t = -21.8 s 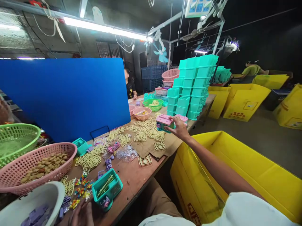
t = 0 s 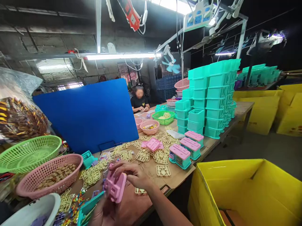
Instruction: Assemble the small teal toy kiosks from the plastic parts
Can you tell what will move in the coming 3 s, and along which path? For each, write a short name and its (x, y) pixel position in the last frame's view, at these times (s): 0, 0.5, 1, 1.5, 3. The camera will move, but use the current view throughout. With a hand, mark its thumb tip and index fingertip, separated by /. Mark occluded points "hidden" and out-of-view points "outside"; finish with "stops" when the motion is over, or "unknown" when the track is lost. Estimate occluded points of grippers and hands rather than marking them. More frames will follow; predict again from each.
open teal toy kiosk body: (90, 210) (90, 210) (90, 210) hidden (96, 213)
pink plastic kiosk roof: (116, 185) (106, 189) (101, 192) outside (117, 209)
left hand: (106, 185)/(111, 176) (105, 199)/(102, 189) (90, 199)/(95, 196) unknown
right hand: (119, 175)/(114, 179) (113, 183)/(110, 180) (109, 179)/(109, 180) outside/(68, 225) (117, 220)/(112, 214)

